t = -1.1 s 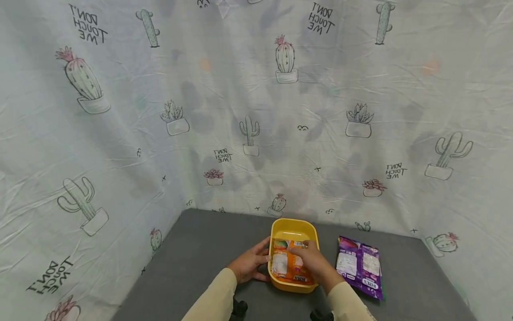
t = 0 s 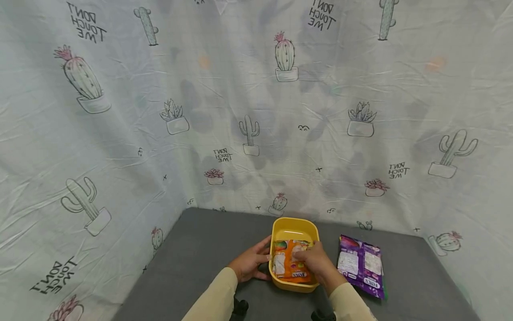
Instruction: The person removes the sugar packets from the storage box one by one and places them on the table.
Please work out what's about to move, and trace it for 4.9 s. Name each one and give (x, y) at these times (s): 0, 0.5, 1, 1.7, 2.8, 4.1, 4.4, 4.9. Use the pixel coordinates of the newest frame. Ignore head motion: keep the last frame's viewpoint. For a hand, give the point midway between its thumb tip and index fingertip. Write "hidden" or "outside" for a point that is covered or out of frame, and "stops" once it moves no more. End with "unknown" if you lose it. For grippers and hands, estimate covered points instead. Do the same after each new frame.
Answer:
orange candy packet: (292, 261) (291, 260) (290, 258) (290, 257) (293, 256) (303, 246) (305, 245) (311, 242)
right hand: (301, 249) (299, 248) (298, 249) (298, 251) (302, 247) (314, 237) (316, 235) (322, 233)

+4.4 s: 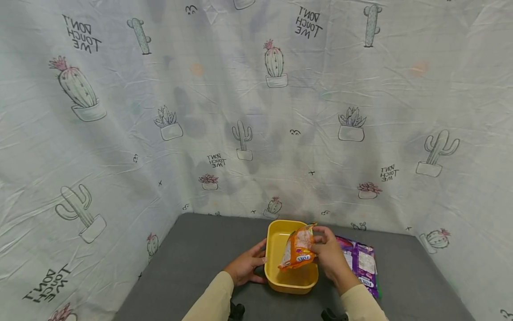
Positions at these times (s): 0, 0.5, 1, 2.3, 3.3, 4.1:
orange candy packet: (299, 249) (304, 246) (311, 242) (339, 239) (350, 253) (358, 258)
right hand: (310, 238) (315, 236) (324, 232) (353, 232) (366, 245) (379, 261)

